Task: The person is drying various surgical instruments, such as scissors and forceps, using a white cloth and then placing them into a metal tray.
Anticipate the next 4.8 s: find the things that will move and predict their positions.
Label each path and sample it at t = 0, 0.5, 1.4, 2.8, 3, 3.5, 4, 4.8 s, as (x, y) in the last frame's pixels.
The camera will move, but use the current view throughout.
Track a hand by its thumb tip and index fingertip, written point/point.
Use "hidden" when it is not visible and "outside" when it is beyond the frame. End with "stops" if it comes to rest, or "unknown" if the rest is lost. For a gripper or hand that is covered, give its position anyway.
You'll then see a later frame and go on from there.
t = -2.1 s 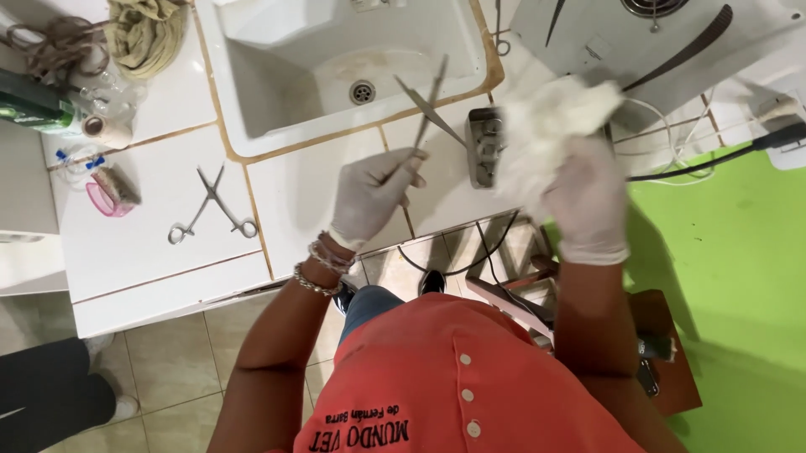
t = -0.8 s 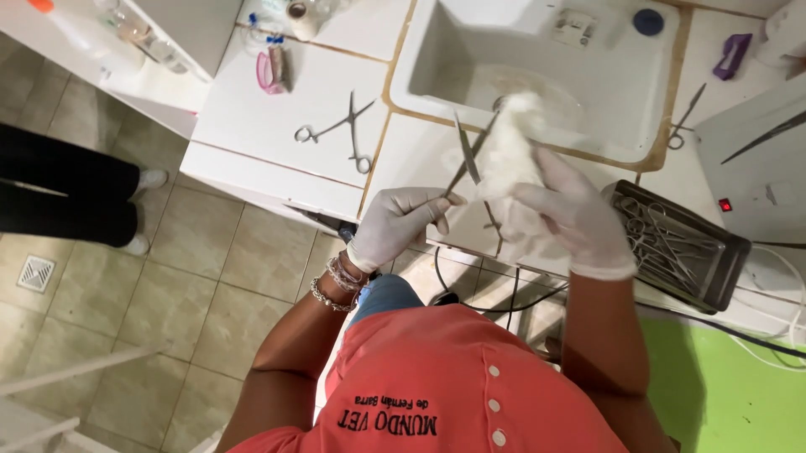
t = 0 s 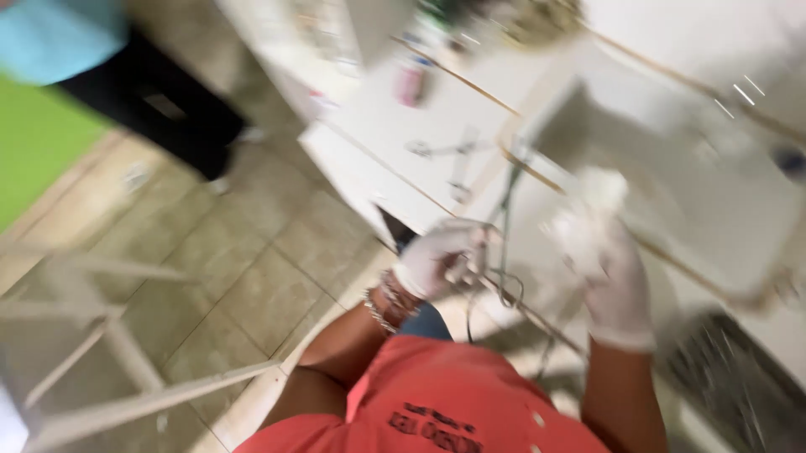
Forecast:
white cloth: (587, 216) (509, 215) (556, 216) outside outside outside (764, 375) outside
steel surgical scissors: (506, 208) (504, 221) (479, 227) (745, 376) (766, 345) (757, 300) (747, 248) hidden
left hand: (483, 236)/(498, 242) (478, 267)/(471, 294) (461, 247)/(476, 254) (736, 381)/(749, 379) (757, 358)/(796, 369) (717, 369)/(724, 380) (747, 270)/(779, 261) (721, 359)/(747, 358)
right hand: (574, 229)/(572, 213) (516, 219)/(505, 203) (555, 234)/(562, 246) outside outside outside (745, 389)/(747, 390) outside

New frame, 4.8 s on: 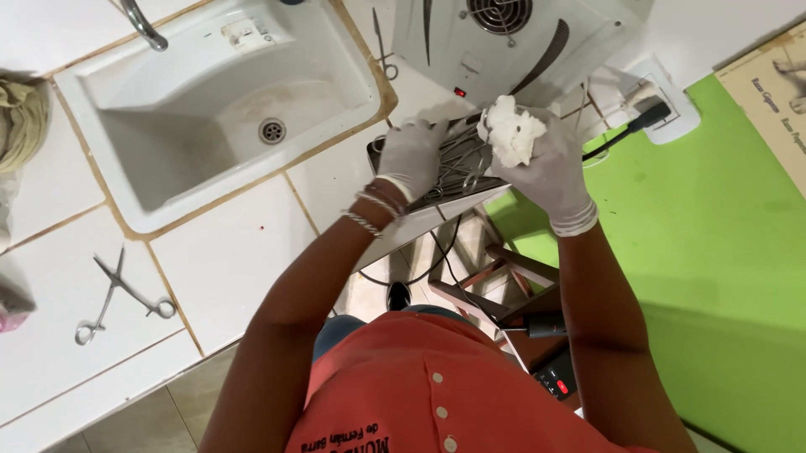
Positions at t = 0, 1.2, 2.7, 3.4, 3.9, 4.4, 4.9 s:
white cloth: (510, 130) (259, 254) (101, 315) (127, 281) (151, 289) (153, 269) (156, 277)
slim steel forceps: hidden (62, 264) outside (19, 334) (74, 303) (29, 306) (53, 313)
left hand: (432, 146)/(437, 130) outside/(7, 213) outside (20, 327)/(51, 301) (80, 289)/(101, 274) (21, 294)/(51, 278) (59, 298)/(82, 284)
right hand: (498, 147)/(509, 133) (271, 243)/(275, 259) (96, 321)/(95, 311) (118, 301)/(132, 284) (148, 290)/(170, 283) (150, 289)/(164, 269) (156, 291)/(178, 283)

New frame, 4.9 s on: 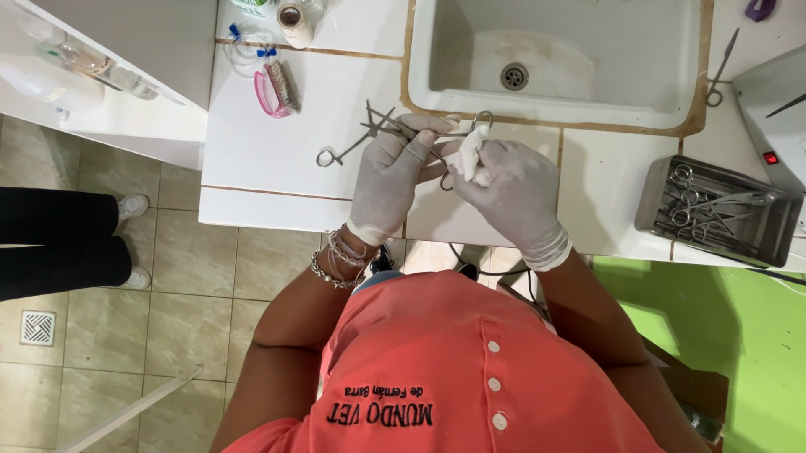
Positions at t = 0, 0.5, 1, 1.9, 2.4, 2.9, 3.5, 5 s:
white cloth: (471, 154) (490, 155) (578, 178) (643, 270) (674, 310) (680, 289) (564, 189) (477, 119)
slim steel forceps: (413, 136) (383, 114) (431, 114) (700, 217) (711, 200) hidden hidden hidden
long steel forceps: (373, 132) (373, 132) (373, 132) (373, 132) (373, 132) (373, 132) (373, 127) (443, 139)
left hand: (433, 127)/(449, 126) (393, 102)/(410, 104) (436, 104)/(452, 103) (719, 224)/(725, 226) (688, 203)/(703, 186) (642, 213)/(647, 177) (389, 163)/(378, 145) (439, 164)/(441, 171)
right hand: (460, 165)/(486, 171) (472, 161)/(498, 152) (555, 185)/(576, 179) (666, 257)/(647, 268) (677, 314)/(677, 319) (685, 281)/(673, 295) (560, 173)/(547, 181) (458, 111)/(463, 100)

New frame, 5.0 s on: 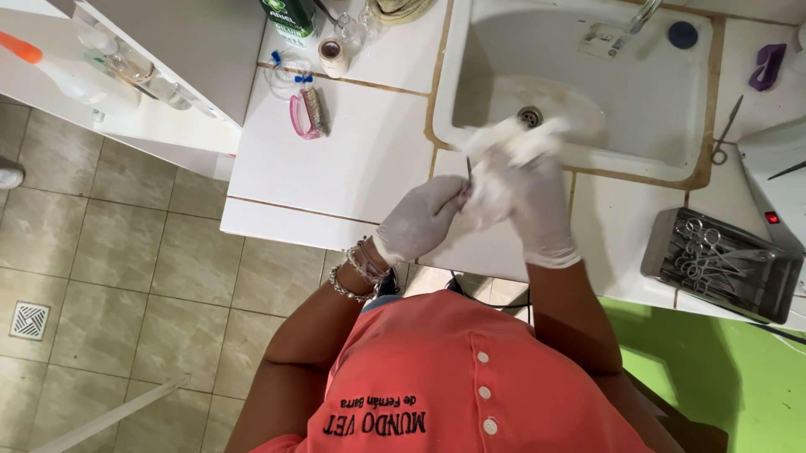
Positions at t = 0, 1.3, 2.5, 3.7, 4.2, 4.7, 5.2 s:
white cloth: (504, 161) (505, 161) (514, 157) (538, 158) (538, 159) (507, 157) (585, 136)
long steel forceps: (470, 176) (446, 168) (507, 140) (441, 117) (438, 117) (475, 144) (407, 121)
left hand: (463, 199)/(463, 205) (434, 184)/(435, 177) (490, 184)/(470, 164) (418, 167)/(431, 176) (416, 170)/(430, 178) (444, 197)/(446, 198) (397, 178)/(416, 186)
right hand: (487, 153)/(491, 143) (499, 170)/(492, 163) (494, 150)/(487, 166) (538, 161)/(537, 176) (544, 176)/(540, 194) (494, 146)/(512, 133) (576, 132)/(581, 121)

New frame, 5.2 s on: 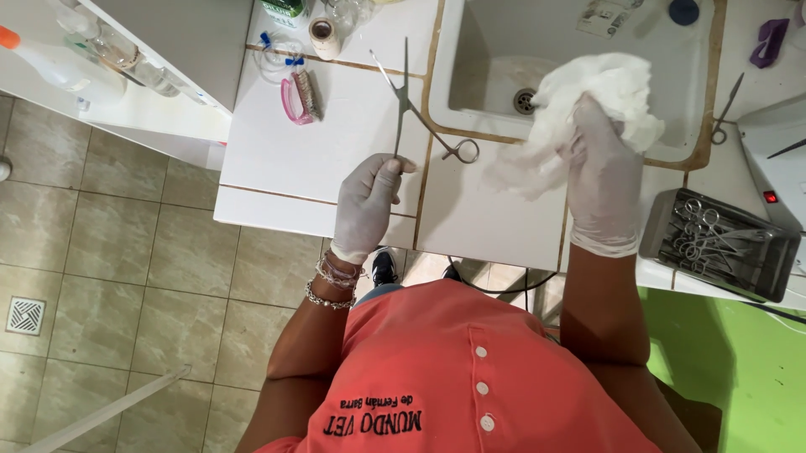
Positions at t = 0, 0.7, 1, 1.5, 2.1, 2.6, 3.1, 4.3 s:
white cloth: (586, 113) (484, 149) (473, 161) (533, 124) (494, 152) (512, 133) (541, 106) (469, 120)
long steel forceps: (403, 99) (423, 109) (436, 112) (407, 105) (420, 112) (413, 110) (420, 113) (484, 106)
left hand: (394, 160)/(414, 168) (412, 167)/(429, 180) (422, 173)/(436, 186) (397, 164)/(414, 175) (404, 171)/(419, 180) (399, 168)/(417, 180) (404, 170)/(420, 182) (430, 186)/(437, 202)
right hand: (577, 109)/(582, 98) (471, 154)/(486, 109) (462, 152)/(470, 127) (541, 118)/(537, 106) (473, 146)/(491, 128) (506, 117)/(531, 99) (545, 108)/(547, 87) (455, 138)/(451, 138)

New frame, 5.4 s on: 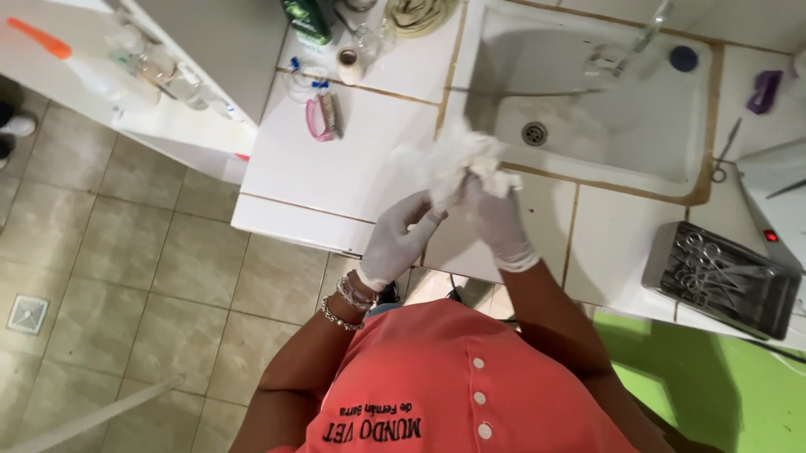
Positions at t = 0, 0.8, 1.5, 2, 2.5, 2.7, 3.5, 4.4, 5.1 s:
white cloth: (461, 161) (434, 193) (447, 195) (494, 177) (505, 179) (497, 190) (546, 204) (494, 194) (565, 172)
long steel forceps: (491, 96) (419, 120) (433, 121) (489, 94) (502, 93) (480, 110) (399, 151) (426, 171) (392, 154)
left hand: (437, 209)/(441, 189) (436, 191)/(433, 194) (417, 211)/(409, 167) (270, 158)/(373, 121) (298, 189)/(380, 116) (432, 219)/(409, 132) (398, 137)/(434, 142) (437, 161)/(467, 168) (387, 139)/(422, 116)
right hand: (480, 189)/(467, 170) (442, 205)/(457, 162) (468, 202)/(463, 166) (496, 189)/(508, 152) (513, 187)/(526, 152) (523, 190)/(535, 162) (544, 199)/(561, 170) (507, 203)/(501, 188) (600, 198)/(587, 175)

